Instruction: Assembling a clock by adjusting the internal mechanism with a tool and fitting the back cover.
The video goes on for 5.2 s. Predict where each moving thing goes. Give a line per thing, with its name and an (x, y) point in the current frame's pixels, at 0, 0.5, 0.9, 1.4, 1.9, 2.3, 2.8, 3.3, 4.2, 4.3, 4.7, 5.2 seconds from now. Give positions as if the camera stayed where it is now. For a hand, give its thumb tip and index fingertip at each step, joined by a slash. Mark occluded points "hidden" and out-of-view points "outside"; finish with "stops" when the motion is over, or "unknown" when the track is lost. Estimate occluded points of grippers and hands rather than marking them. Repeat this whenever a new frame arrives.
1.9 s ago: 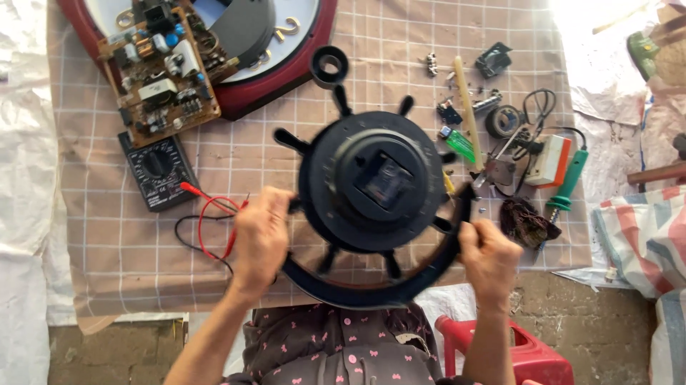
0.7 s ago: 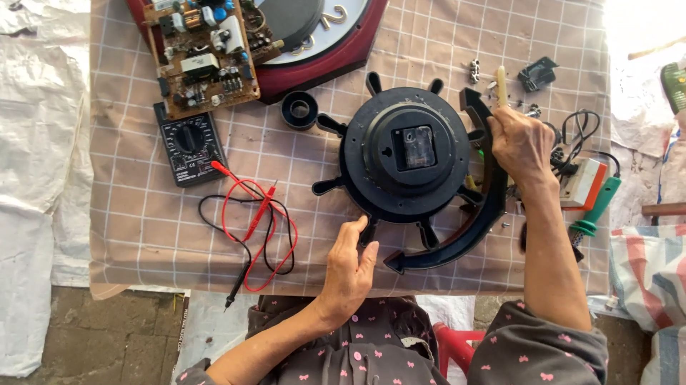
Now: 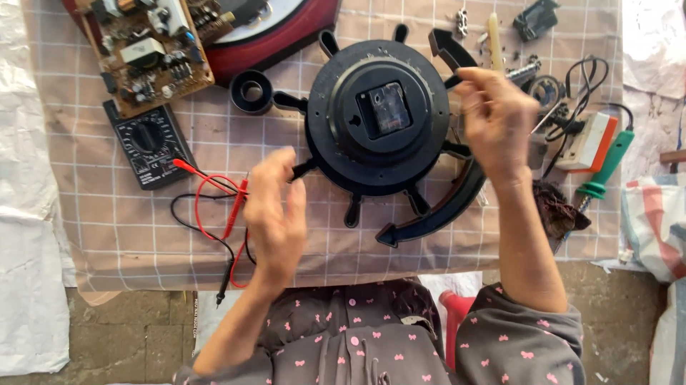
round black clock back cover: (377, 115) (376, 120) (378, 107) (384, 103) (382, 117) (382, 118) (380, 117) (378, 116) (376, 121) (375, 121) (376, 120) (370, 120)
left hand: (296, 182)/(292, 154) (326, 147)/(295, 101) (313, 137)/(293, 93) (326, 122)/(289, 70) (338, 119)/(310, 73) (338, 123)/(310, 77) (338, 126)/(314, 81) (335, 120)/(316, 78) (342, 146)/(313, 78) (344, 160)/(323, 86) (337, 169)/(313, 121) (301, 174)/(318, 139)
right hand: (463, 82)/(462, 70) (447, 101)/(453, 74) (459, 106)/(469, 75) (475, 123)/(484, 97) (459, 141)/(464, 119) (458, 139)/(461, 120) (458, 139)/(462, 119) (452, 136)/(454, 121) (400, 180)/(436, 113) (401, 179)/(437, 113) (403, 178)/(434, 114) (403, 176)/(428, 109)

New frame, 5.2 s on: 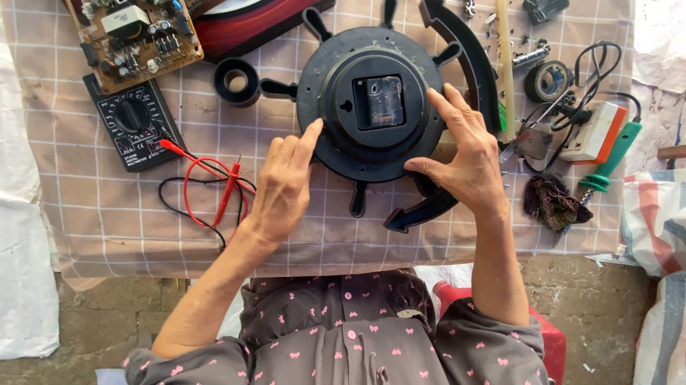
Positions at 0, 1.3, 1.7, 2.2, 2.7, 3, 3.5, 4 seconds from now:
round black clock back cover: (371, 103) (362, 86) (366, 85) (364, 87) (374, 84) (366, 91) stops
left hand: (297, 159)/(316, 122) (342, 162)/(297, 88) (347, 161)/(311, 99) (345, 164)/(301, 95) (349, 166)/(311, 96) (346, 168)/(307, 104) (347, 169)/(303, 102) (343, 169)/(296, 103)
right hand: (404, 163)/(433, 92) (403, 154)/(428, 77) (402, 151)/(435, 74) (399, 158)/(439, 71) (403, 158)/(460, 68) (400, 161)/(443, 78) (397, 159)/(429, 82) (397, 158)/(431, 79)

